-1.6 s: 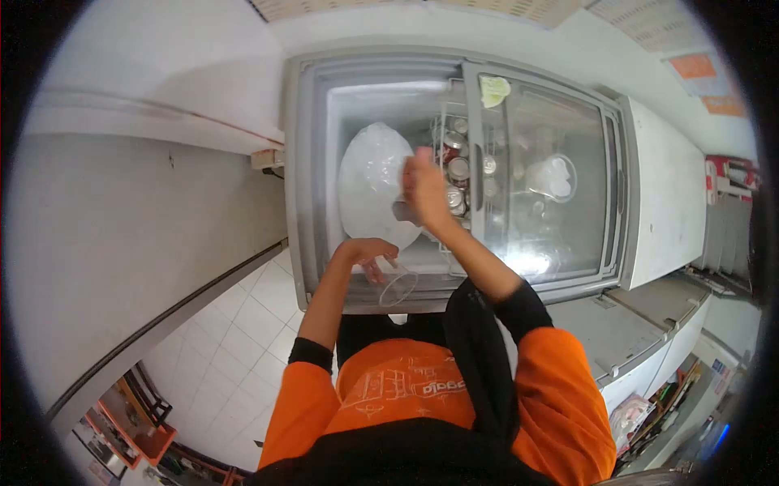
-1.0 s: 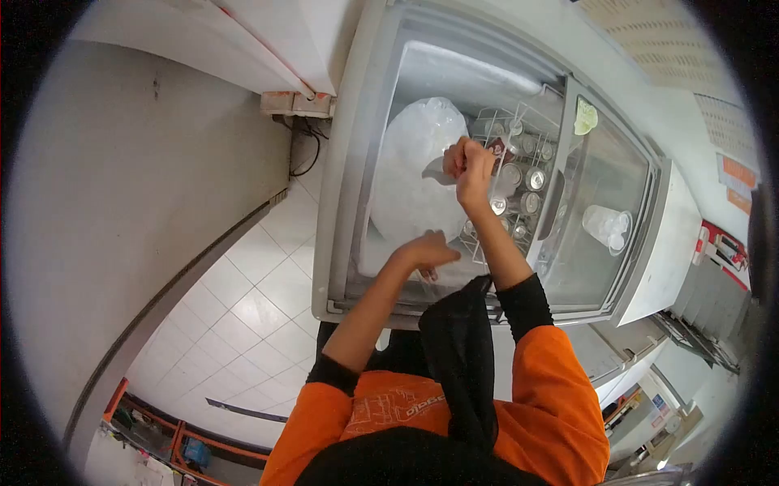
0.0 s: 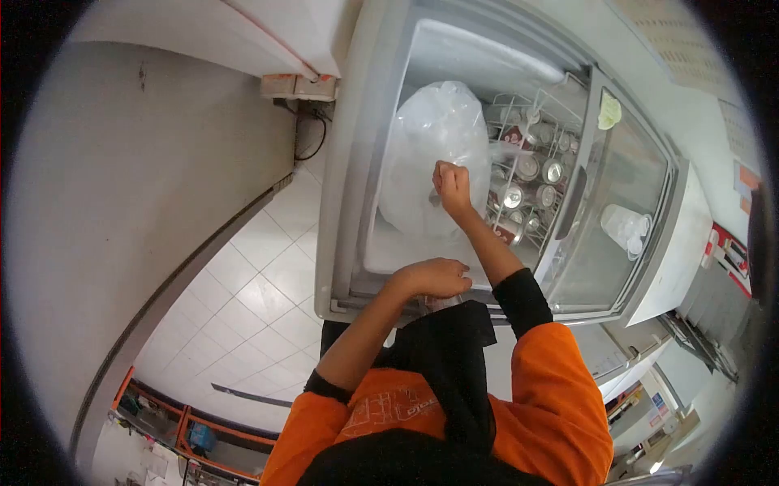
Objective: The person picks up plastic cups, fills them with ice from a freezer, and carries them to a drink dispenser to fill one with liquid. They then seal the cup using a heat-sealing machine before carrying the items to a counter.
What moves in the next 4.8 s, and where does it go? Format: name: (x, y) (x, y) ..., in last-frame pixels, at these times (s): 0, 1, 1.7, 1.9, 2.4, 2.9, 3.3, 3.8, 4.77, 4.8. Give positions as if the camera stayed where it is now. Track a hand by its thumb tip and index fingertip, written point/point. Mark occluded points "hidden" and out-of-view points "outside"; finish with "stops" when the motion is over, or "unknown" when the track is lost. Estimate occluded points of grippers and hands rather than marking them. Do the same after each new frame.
clear plastic cup: (441, 303) (417, 301) (420, 293) (331, 282) (463, 428) (373, 376) (362, 366) (448, 312) stops
metal ice scoop: (436, 196) (449, 201) (436, 203) (453, 197) (495, 200) (449, 182) (444, 181) (434, 192) (438, 187) (440, 180)
left hand: (464, 281)/(459, 274) (441, 273)/(427, 271) (432, 261)/(430, 270) (296, 237)/(330, 233) (461, 391)/(471, 371) (375, 357)/(386, 341) (355, 310)/(351, 270) (442, 277)/(429, 258) (434, 268)/(437, 266) (434, 268)/(438, 266)
right hand: (446, 159)/(445, 181) (485, 175)/(476, 189) (476, 167)/(470, 179) (500, 162)/(493, 174) (536, 171)/(522, 196) (473, 147)/(469, 172) (467, 147)/(462, 171) (453, 148)/(449, 166) (455, 145)/(450, 162) (457, 143)/(453, 161)

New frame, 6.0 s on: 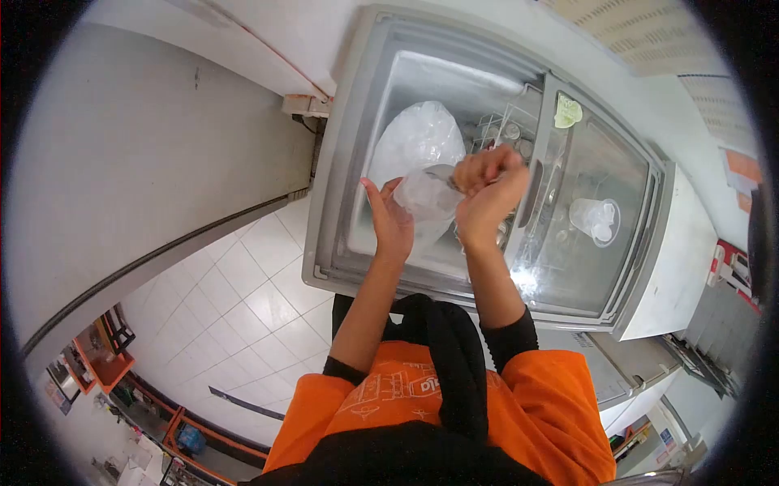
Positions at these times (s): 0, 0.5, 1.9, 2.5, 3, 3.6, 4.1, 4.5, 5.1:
clear plastic cup: (416, 197) (411, 208) (388, 256) (381, 266) stops
metal ice scoop: (441, 180) (450, 192) (423, 199) (413, 216) (434, 202) (406, 173) (396, 191) (388, 188) (409, 188)
left hand: (361, 184)/(403, 176) (378, 188)/(389, 187) (402, 229)/(392, 223) (397, 235)/(387, 234) (393, 232)/(384, 235) (389, 234)/(373, 240) (388, 234)/(369, 242) (390, 238)/(372, 247) (392, 238)/(373, 238)
right hand: (517, 151)/(495, 178) (526, 153)/(505, 176) (443, 208)/(443, 208) (433, 218)/(432, 216) (442, 217)/(449, 215) (427, 147)/(421, 172) (428, 181)/(427, 212) (404, 174)/(403, 197) (433, 162)/(425, 186)

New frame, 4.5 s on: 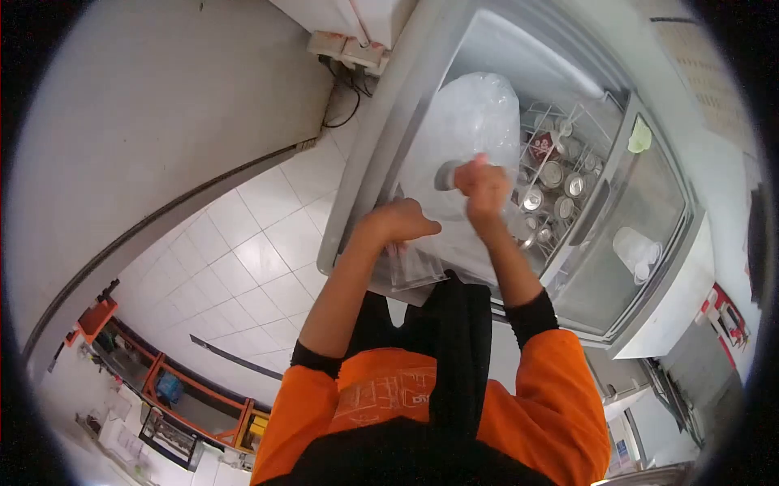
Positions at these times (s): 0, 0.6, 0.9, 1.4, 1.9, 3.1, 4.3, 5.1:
clear plastic cup: (414, 265) (414, 266) (414, 266) (415, 268) (434, 256) (493, 192) (519, 224) (525, 223)
metal ice scoop: (449, 176) (468, 177) (480, 172) (455, 184) (461, 205) (635, 271) (552, 223) (598, 236)
left hand: (435, 235)/(407, 236) (437, 234)/(409, 225) (438, 235)/(410, 230) (436, 235)/(415, 221) (434, 215)/(431, 215) (463, 168)/(483, 156) (505, 181)/(510, 189) (515, 179)/(504, 185)
right hand: (476, 165)/(463, 190) (503, 154)/(486, 178) (524, 148)/(506, 176) (487, 158)/(476, 184) (502, 155)/(492, 173) (674, 301)/(638, 307) (628, 222)/(616, 242) (681, 249)/(658, 263)

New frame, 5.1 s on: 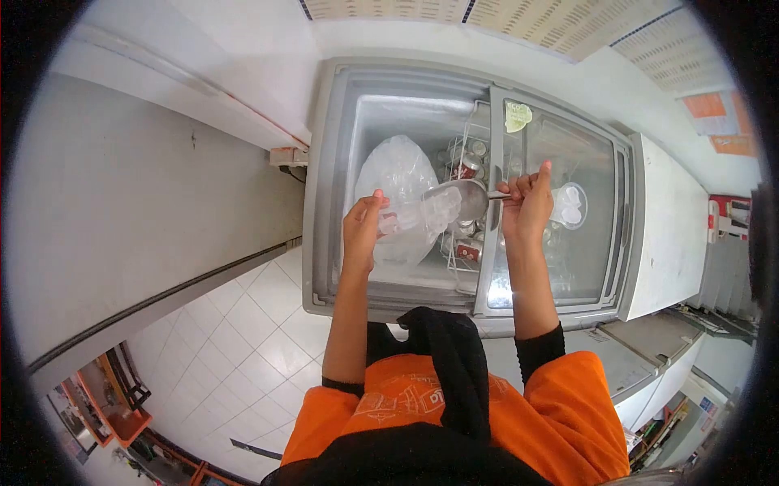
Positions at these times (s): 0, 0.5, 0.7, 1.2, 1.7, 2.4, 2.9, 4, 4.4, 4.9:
clear plastic cup: (408, 219) (412, 222) (422, 220) (377, 212) (309, 299) (363, 359) (347, 357) (336, 239) (412, 210) (407, 210)
metal ice scoop: (463, 199) (463, 201) (476, 188) (478, 178) (385, 239) (391, 229) (391, 229) (421, 212) (442, 194) (459, 188)
left hand: (379, 193)/(386, 202) (384, 197)/(400, 206) (390, 197)/(411, 205) (351, 203)/(374, 198) (288, 276)/(308, 271) (380, 332)/(402, 338) (353, 323)/(373, 326) (324, 242)/(320, 232) (381, 203)/(395, 196) (376, 199)/(393, 193)
right hand: (549, 163)/(535, 188) (543, 172)/(532, 189) (568, 171)/(552, 188) (590, 195)/(552, 222) (388, 204)/(391, 224) (398, 198)/(402, 219) (390, 202)/(397, 220) (477, 166)/(475, 178) (514, 127)/(502, 148) (542, 133)/(527, 157)

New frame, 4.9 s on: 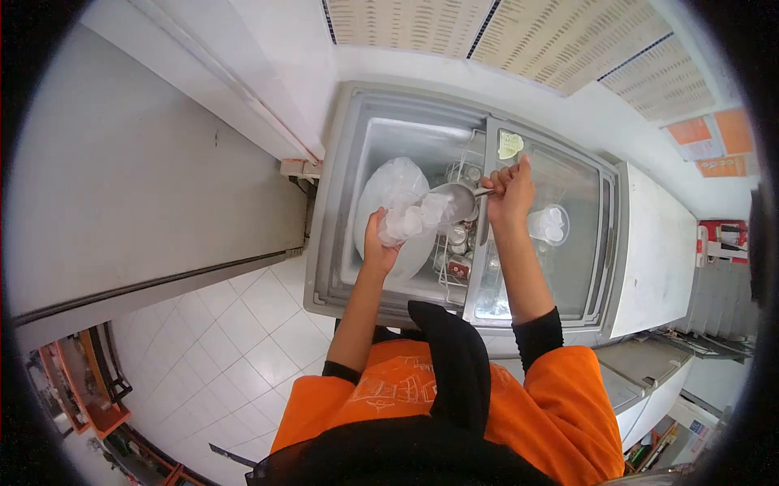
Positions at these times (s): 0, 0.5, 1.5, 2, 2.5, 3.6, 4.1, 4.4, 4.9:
clear plastic cup: (407, 221) (403, 227) (315, 289) (325, 293) (357, 248) (367, 241) (261, 292) (313, 337) (333, 369)
metal ice scoop: (453, 202) (444, 202) (377, 241) (387, 258) (425, 220) (418, 236) (396, 258) (396, 258) hidden
sliding glass freezer lid: (544, 225) (544, 225) (544, 225) (544, 225) (544, 225) (544, 225) (538, 231) (496, 219) (421, 207)
left hand: (380, 209)/(395, 205) (380, 215)/(396, 211) (297, 281)/(307, 271) (302, 285)/(317, 275) (341, 247)/(349, 237) (356, 235)/(369, 222) (248, 287)/(268, 267) (321, 316)/(357, 294) (349, 341)/(392, 351)
right hand: (525, 156)/(512, 177) (516, 170)/(507, 183) (385, 206)/(383, 226) (388, 219)/(390, 236) (475, 172)/(470, 185) (464, 190)/(452, 201) (474, 222)/(489, 214) (413, 211)/(426, 203) (325, 210)/(335, 186)

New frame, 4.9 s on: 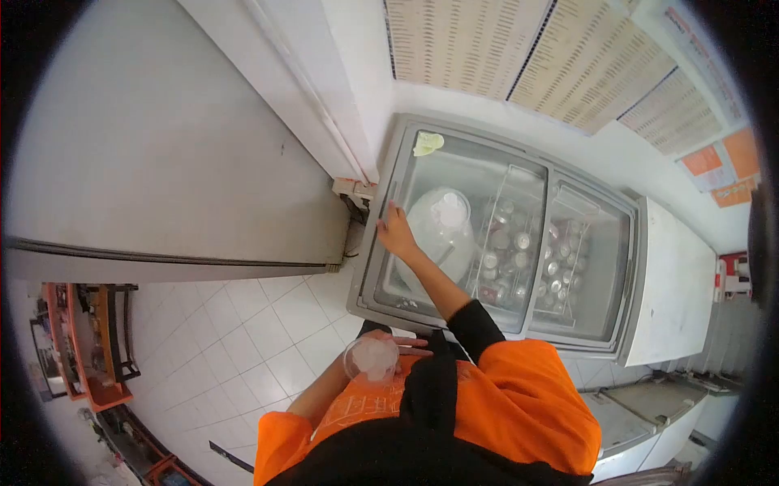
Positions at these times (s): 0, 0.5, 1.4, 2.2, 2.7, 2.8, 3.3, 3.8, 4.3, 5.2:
clear plastic cup: (371, 358) (285, 392) outside outside hidden hidden hidden hidden hidden hidden
clear plastic cup: (447, 211) (438, 212) outside hidden hidden hidden hidden hidden hidden outside
sliding glass freezer lid: (460, 228) (425, 236) hidden hidden hidden hidden hidden hidden hidden hidden
left hand: (390, 332)/(426, 348) (274, 378)/(289, 361) outside unknown
right hand: (378, 223)/(389, 203) (430, 229)/(430, 194) outside unknown

